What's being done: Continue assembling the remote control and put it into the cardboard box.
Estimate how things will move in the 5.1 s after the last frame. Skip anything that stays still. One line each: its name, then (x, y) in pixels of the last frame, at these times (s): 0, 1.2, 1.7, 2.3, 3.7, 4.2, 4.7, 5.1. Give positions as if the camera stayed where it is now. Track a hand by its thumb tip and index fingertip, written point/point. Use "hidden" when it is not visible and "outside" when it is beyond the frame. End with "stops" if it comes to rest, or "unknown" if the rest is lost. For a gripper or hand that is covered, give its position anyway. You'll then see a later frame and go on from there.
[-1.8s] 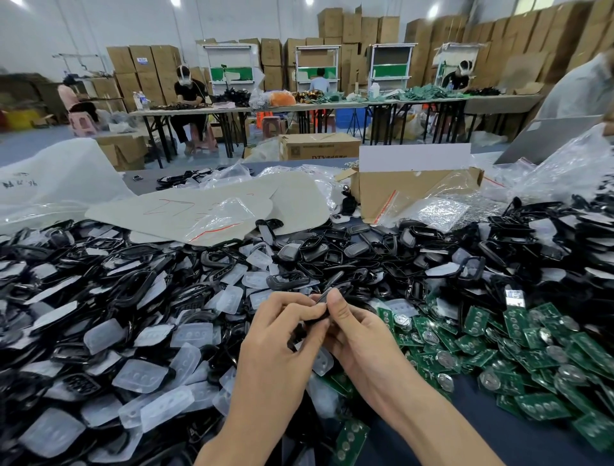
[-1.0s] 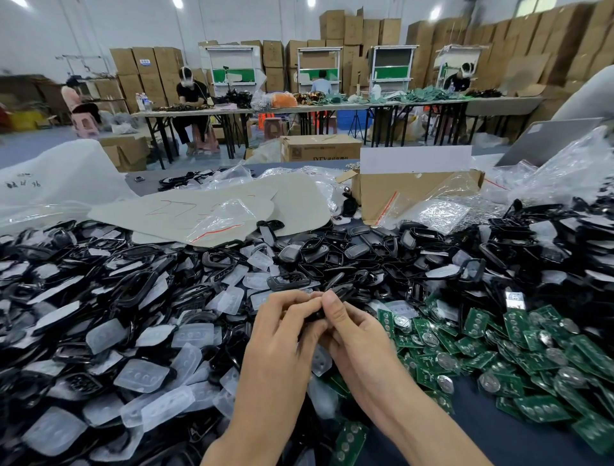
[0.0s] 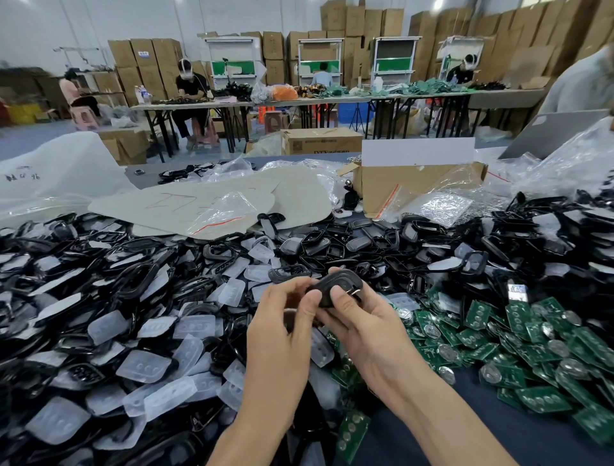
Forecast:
black assembled remote control: (334, 286) (319, 292) (322, 295) (323, 294) (313, 300) (323, 293) (317, 293) (318, 295)
left hand: (316, 292)/(317, 280) (305, 303)/(315, 286) (326, 302)/(325, 282) (310, 305)/(319, 285) (303, 282)/(319, 284) (320, 299)/(323, 274) (319, 297)/(318, 276) (314, 301)/(320, 282)
right hand: (331, 289)/(320, 277) (343, 280)/(302, 275) (337, 288)/(308, 274) (339, 289)/(308, 276) (330, 283)/(307, 280) (340, 280)/(302, 280) (336, 280)/(306, 282) (334, 287)/(308, 286)

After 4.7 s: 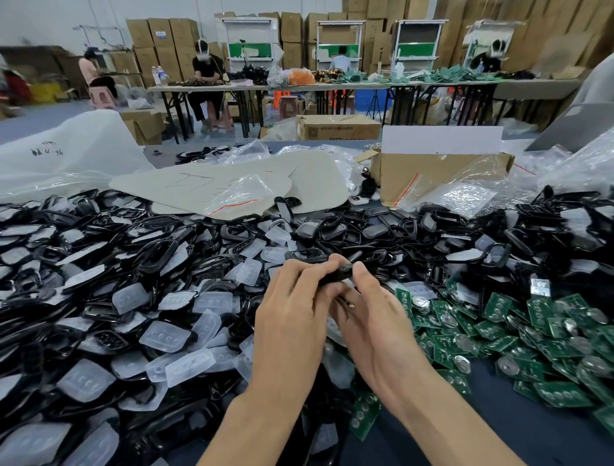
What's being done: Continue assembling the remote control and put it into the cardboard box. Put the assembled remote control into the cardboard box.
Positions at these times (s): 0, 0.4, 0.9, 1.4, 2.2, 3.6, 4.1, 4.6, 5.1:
black assembled remote control: (337, 275) (336, 277) (340, 278) (334, 271) (342, 275) (386, 281) outside hidden hidden
left hand: (339, 279)/(338, 258) (332, 284)/(340, 265) (328, 283)/(339, 267) (325, 278)/(334, 263) (337, 281)/(343, 255) (377, 276)/(382, 258) unknown
right hand: (356, 263)/(324, 264) (353, 270)/(326, 268) (357, 274)/(331, 280) (353, 272)/(327, 268) (350, 273)/(335, 266) (406, 286)/(393, 272) outside outside outside

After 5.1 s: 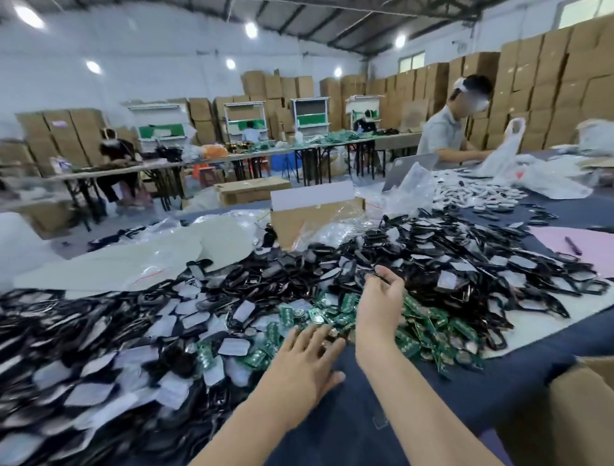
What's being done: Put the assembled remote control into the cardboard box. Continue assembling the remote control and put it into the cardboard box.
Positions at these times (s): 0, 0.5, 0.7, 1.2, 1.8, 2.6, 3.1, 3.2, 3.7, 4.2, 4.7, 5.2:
green circuit board: hidden hidden hidden (248, 301) (230, 304) (224, 307) (219, 303) (222, 302) (229, 296) (230, 300) stops
black remote shell half: hidden hidden hidden (293, 268) (257, 283) (265, 289) (259, 297) (253, 299) (246, 296) (239, 297) (236, 296) (232, 299)
left hand: (342, 368)/(341, 329) (316, 354)/(312, 343) (310, 327)/(301, 320) (253, 301)/(252, 315) (229, 297)/(240, 296) (222, 298)/(225, 298) (217, 294)/(221, 291) (220, 294)/(222, 288) (221, 298)/(220, 294) (222, 301)/(221, 297) stops
right hand: (375, 278)/(375, 268) (325, 259)/(319, 251) (304, 265)/(305, 267) (299, 270)/(302, 276) (266, 281)/(258, 282) (266, 289)/(270, 280) (259, 292)/(255, 284) (257, 290)/(253, 283) (258, 294)/(251, 285) (251, 299)/(245, 290) (249, 300)/(242, 291) (240, 303)/(239, 292)

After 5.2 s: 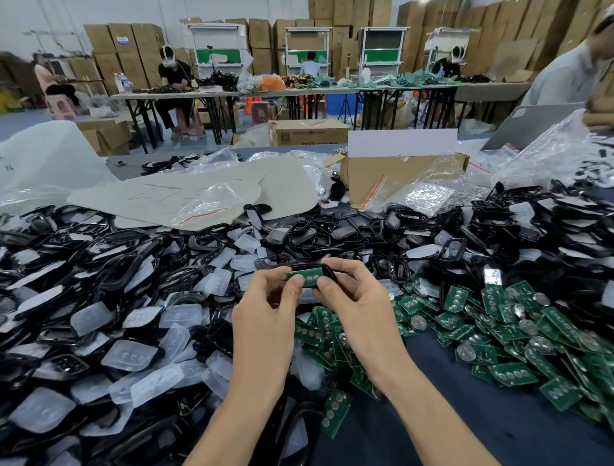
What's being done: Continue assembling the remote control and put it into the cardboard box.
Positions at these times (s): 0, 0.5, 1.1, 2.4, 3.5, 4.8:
green circuit board: (307, 278) (308, 275) (315, 285) (342, 286) hidden (261, 226)
black remote shell half: (311, 272) (308, 272) (313, 281) (340, 293) (329, 311) (258, 231)
black remote cover with translucent pad: hidden hidden hidden (295, 270) (306, 286) hidden
left hand: (299, 274)/(293, 271) (300, 270)/(283, 261) (306, 277)/(312, 258) (301, 273)/(287, 272) (301, 278)/(311, 277) (193, 243)/(200, 242)
right hand: (319, 279)/(320, 264) (321, 277)/(324, 261) (303, 287)/(305, 272) (332, 280)/(329, 262) (316, 272)/(302, 276) (253, 210)/(251, 188)

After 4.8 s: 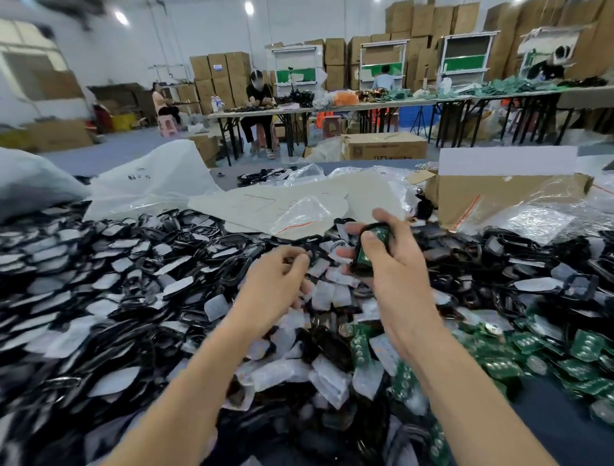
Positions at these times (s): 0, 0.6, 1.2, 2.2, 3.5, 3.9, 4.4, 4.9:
green circuit board: (374, 244) (234, 232) (117, 231) (134, 245) (189, 237) (216, 247) (319, 292) hidden
black remote shell half: (371, 249) (233, 233) (115, 233) (133, 247) (190, 237) (216, 247) (319, 296) (424, 302)
black remote cover with translucent pad: hidden hidden hidden hidden hidden hidden (290, 264) (400, 293)
left hand: (303, 254)/(308, 253) (151, 267)/(152, 275) (48, 309)/(50, 313) (77, 283)/(71, 293) (101, 283)/(90, 278) (89, 277)/(80, 273) (284, 266)/(276, 265) (400, 295)/(395, 294)
right hand: (368, 229)/(368, 209) (230, 220)/(224, 211) (118, 225)/(109, 212) (139, 238)/(126, 225) (194, 225)/(181, 217) (217, 229)/(206, 228) (318, 242)/(293, 268) (412, 288)/(403, 284)

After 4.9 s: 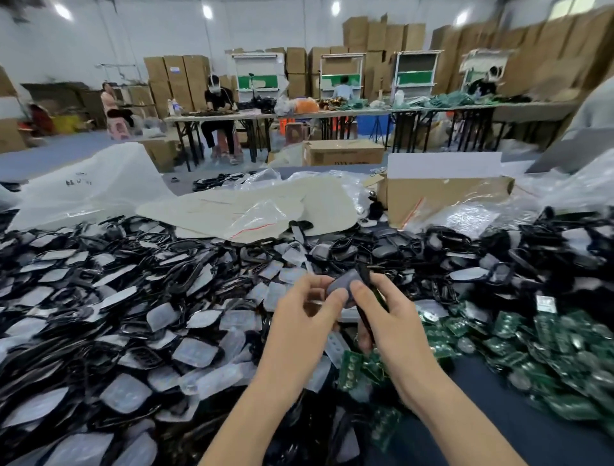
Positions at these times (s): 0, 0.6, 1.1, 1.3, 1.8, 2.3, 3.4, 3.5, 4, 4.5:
green circuit board: hidden hidden hidden hidden (384, 303) (386, 305) (380, 306) (381, 307) (359, 305) (364, 299)
black remote shell half: (366, 293) (369, 312) (367, 312) (367, 313) (383, 306) (384, 307) (378, 308) (379, 309) (361, 311) (368, 299)
black remote cover with translucent pad: (343, 286) (349, 293) (337, 295) (341, 295) (345, 292) (347, 295) (344, 307) (345, 308) (312, 284) (308, 285)
left hand: (343, 289)/(339, 288) (343, 296)/(352, 299) (332, 286)/(343, 283) (328, 285)/(345, 279) (321, 292)/(334, 279) (316, 304)/(330, 296) (355, 316)/(346, 309) (355, 316)/(348, 308) (316, 293)/(314, 286) (311, 289)/(305, 281)
right hand: (354, 280)/(347, 278) (357, 283)/(344, 288) (349, 288)/(339, 286) (353, 286)/(341, 286) (358, 288)/(359, 288) (360, 289)/(362, 291) (355, 288)/(348, 291) (354, 289)/(348, 295) (350, 301)/(339, 283) (351, 299)/(345, 291)

